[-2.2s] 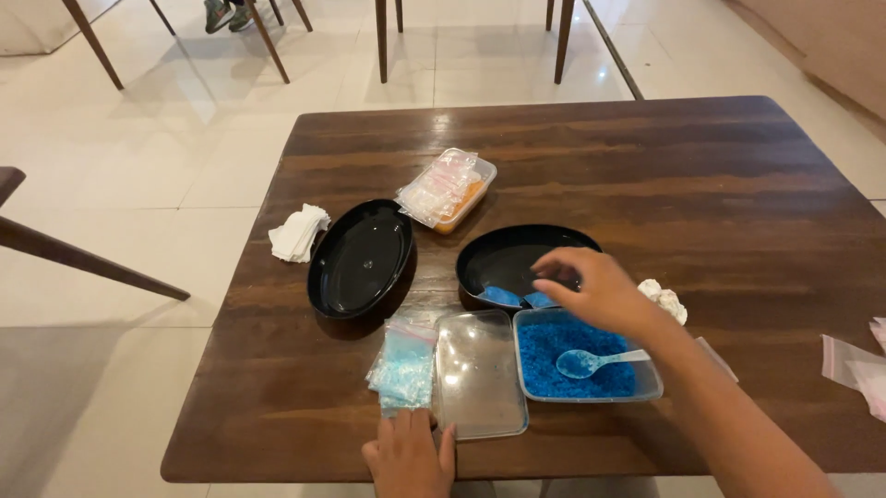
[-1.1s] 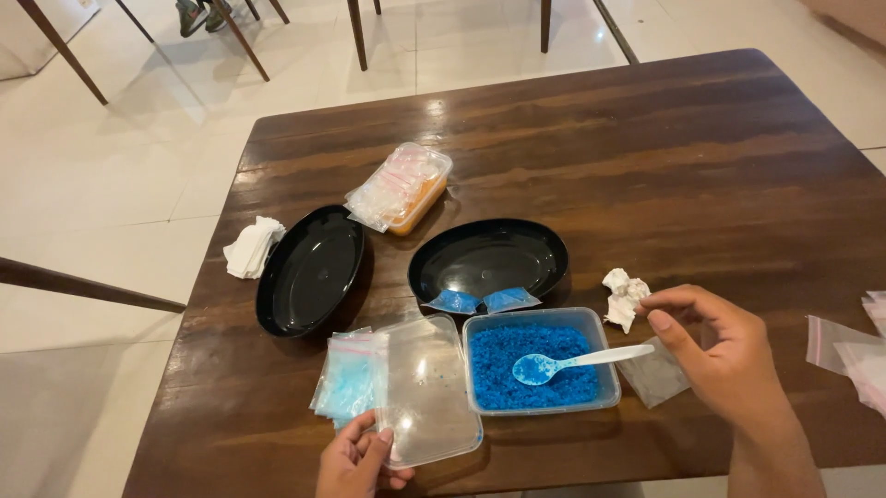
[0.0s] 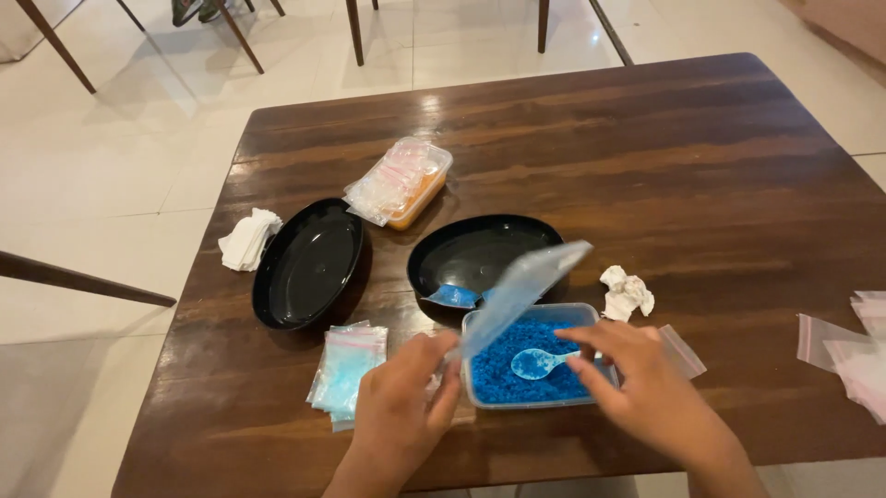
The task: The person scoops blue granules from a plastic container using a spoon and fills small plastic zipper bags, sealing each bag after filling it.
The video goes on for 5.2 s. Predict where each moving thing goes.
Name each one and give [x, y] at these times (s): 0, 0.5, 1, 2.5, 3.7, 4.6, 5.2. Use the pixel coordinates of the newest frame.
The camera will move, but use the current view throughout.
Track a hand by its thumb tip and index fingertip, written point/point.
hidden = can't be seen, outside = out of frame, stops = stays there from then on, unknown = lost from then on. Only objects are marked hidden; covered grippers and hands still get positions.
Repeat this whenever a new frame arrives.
clear plastic container lid: [516, 297] [524, 292] [532, 294] [408, 387] [435, 388] stops
left hand: [452, 371]/[460, 344] [465, 360]/[475, 340] [465, 358]/[473, 337] [379, 432]/[382, 413] [383, 347]/[323, 340] [383, 349]/[328, 333] [358, 347]/[313, 330]
right hand: [568, 362]/[553, 340] [526, 370]/[523, 318] [529, 366]/[531, 346] [614, 333]/[615, 329] [646, 327]/[645, 324] stops

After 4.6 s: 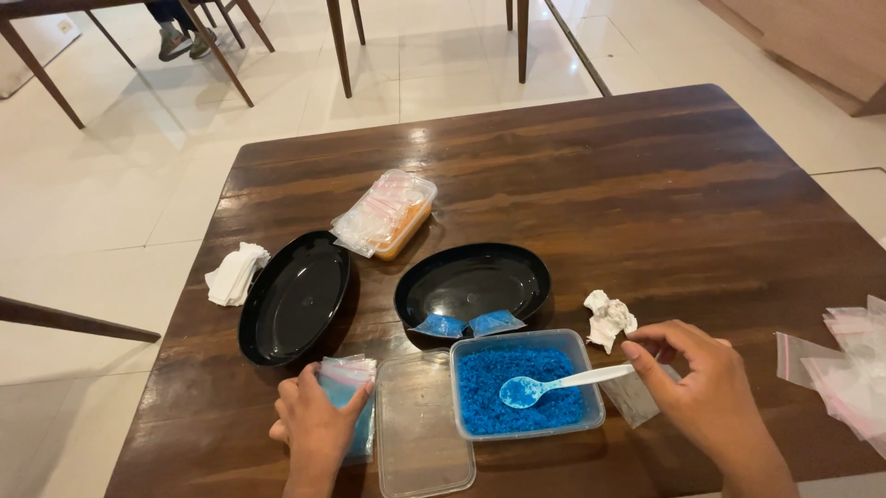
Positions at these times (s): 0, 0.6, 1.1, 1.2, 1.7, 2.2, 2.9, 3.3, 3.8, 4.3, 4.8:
small clear zipper bag: [346, 390] [332, 389] [430, 417] [456, 426] [491, 470] [504, 473] [511, 468] [518, 459] [512, 461] [521, 457] [422, 423]
left hand: [371, 382]/[315, 368] [345, 382]/[300, 366] [487, 434]/[441, 365] [517, 446]/[474, 381] outside/[509, 435] outside/[526, 456] outside/[531, 450] [546, 495]/[526, 446] [542, 494]/[522, 445] [538, 485]/[522, 423] [472, 442]/[437, 391]
right hand: [628, 350]/[627, 350] [630, 350]/[629, 352] [561, 409]/[561, 401] [541, 425]/[531, 408] [520, 451]/[505, 426] [517, 465]/[514, 467] [537, 488]/[524, 485] [525, 482]/[529, 491] [540, 467]/[521, 479] [516, 471]/[531, 450] [572, 395]/[592, 371]

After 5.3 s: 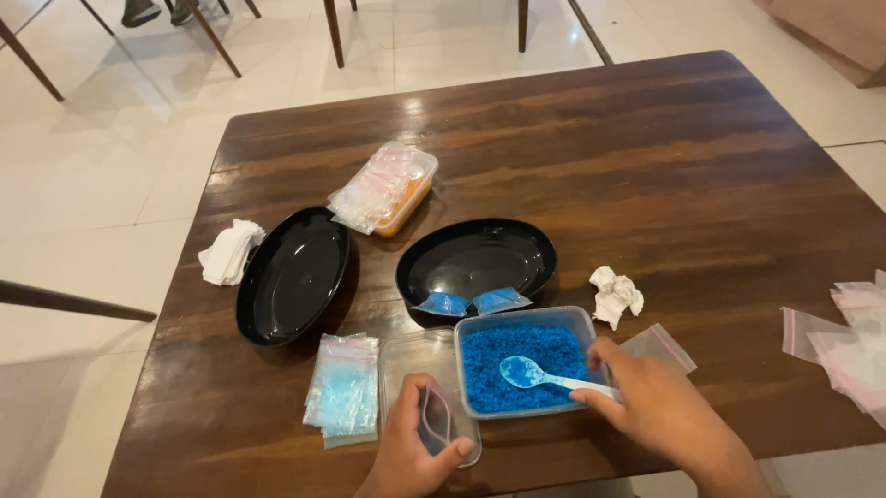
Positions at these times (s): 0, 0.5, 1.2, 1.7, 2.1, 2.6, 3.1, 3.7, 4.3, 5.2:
white plastic spoon: [556, 380] [552, 375] [532, 386] [527, 386] [552, 369] [577, 378] [549, 373] [548, 368] [556, 352] [559, 346]
small clear zipper bag: [436, 416] [429, 398] [429, 361] [431, 376] [436, 388] [436, 388] [438, 386] [442, 386] stops
left hand: [474, 436]/[445, 404] [461, 412]/[440, 387] [454, 374]/[440, 348] [470, 394]/[437, 359] [469, 409]/[443, 372] [466, 411]/[444, 373] [467, 411]/[445, 374] [471, 407]/[449, 374] [478, 407]/[448, 373] [488, 414]/[452, 371]
right hand: [576, 397]/[592, 373] [574, 370]/[573, 377] [548, 380]/[554, 380] [545, 380]/[550, 381] [568, 377]/[577, 370] [594, 368]/[607, 390] [555, 372]/[572, 374] [553, 373]/[567, 366] [571, 348]/[567, 342] [597, 323]/[580, 317]

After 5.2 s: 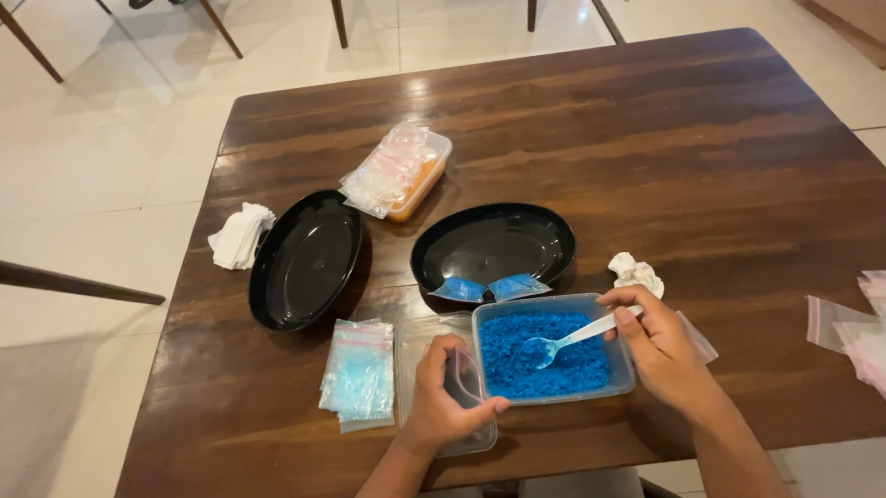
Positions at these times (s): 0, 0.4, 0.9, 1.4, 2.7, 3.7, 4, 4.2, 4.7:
white plastic spoon: [579, 335] [589, 329] [547, 361] [520, 376] [447, 369] [454, 363] stops
left hand: [506, 402]/[468, 359] [510, 397]/[469, 363] [514, 400]/[472, 362] [515, 402]/[470, 363] [478, 364]/[460, 352] [483, 360]/[457, 343] [488, 366]/[457, 351] [489, 365]/[460, 348] [481, 369]/[454, 351]
right hand: [618, 311]/[599, 305] [645, 301]/[628, 293] [603, 346]/[588, 336] [559, 368]/[540, 349] [434, 362]/[438, 377] [452, 344]/[440, 358] [459, 341]/[450, 348] [457, 342]/[453, 365] [468, 334]/[456, 348]

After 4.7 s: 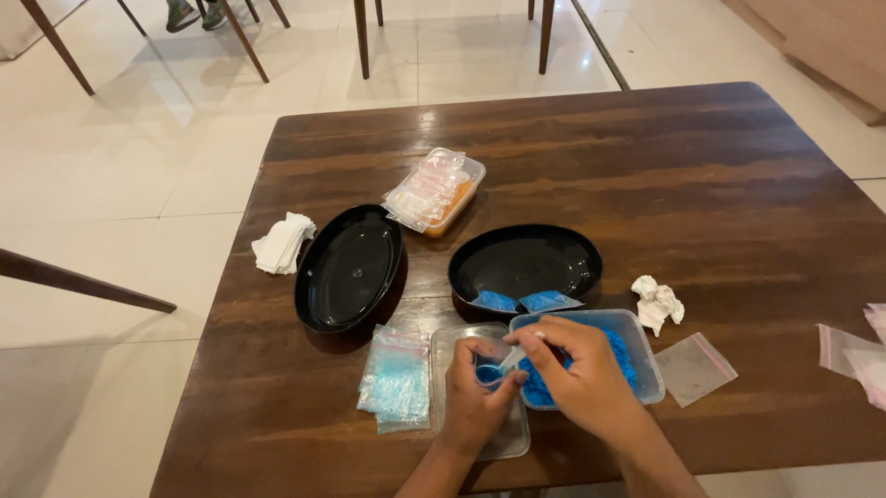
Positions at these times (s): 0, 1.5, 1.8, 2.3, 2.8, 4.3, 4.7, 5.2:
white plastic spoon: [509, 360] [653, 353] [665, 346] [647, 356] [642, 358] [595, 344] [602, 354] [601, 355]
small clear zipper bag: [490, 373] [533, 365] [555, 352] [560, 353] [555, 350] [503, 343] stops
left hand: [523, 371]/[494, 356] [571, 391]/[520, 349] [590, 374]/[541, 341] [596, 381]/[556, 340] [584, 381]/[552, 337] [534, 357]/[505, 341] [537, 363]/[505, 344] [541, 366]/[507, 346]
right hand: [524, 332]/[506, 347] [737, 353]/[704, 351] [752, 351]/[716, 345] [718, 367]/[681, 360] [704, 363]/[673, 358] [645, 331]/[627, 338] [652, 334]/[633, 346] [650, 332]/[631, 344]

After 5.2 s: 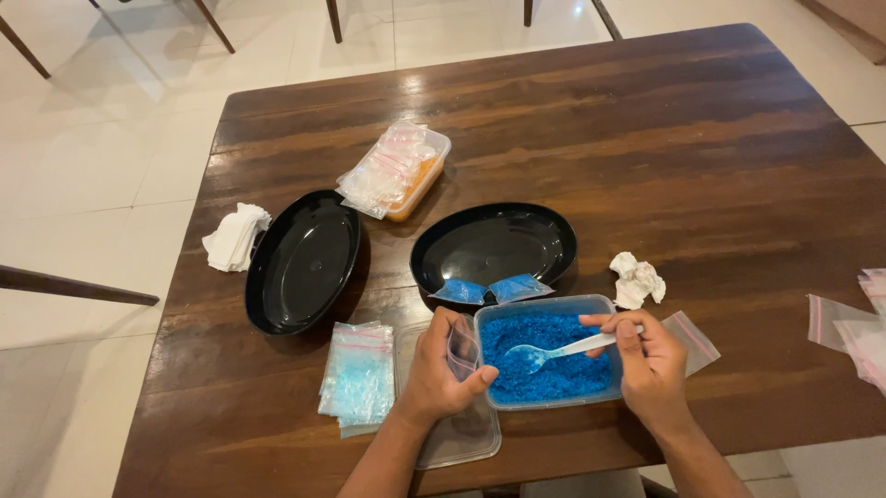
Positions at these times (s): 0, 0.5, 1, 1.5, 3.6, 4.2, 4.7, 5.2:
white plastic spoon: [569, 349] [568, 356] [586, 332] [547, 327] [470, 333] [454, 358] [463, 352] [494, 330]
left hand: [497, 371]/[466, 345] [498, 371]/[465, 343] [506, 371]/[470, 342] [509, 372]/[468, 337] [480, 347]/[445, 334] [485, 358]/[453, 323] [490, 357]/[450, 332] [493, 357]/[449, 332]
right hand: [621, 322]/[601, 335] [619, 321]/[599, 336] [650, 306]/[627, 313] [613, 297]/[590, 311] [597, 464]/[654, 471] [471, 359]/[459, 355] [474, 327]/[479, 356] [536, 296]/[518, 314]

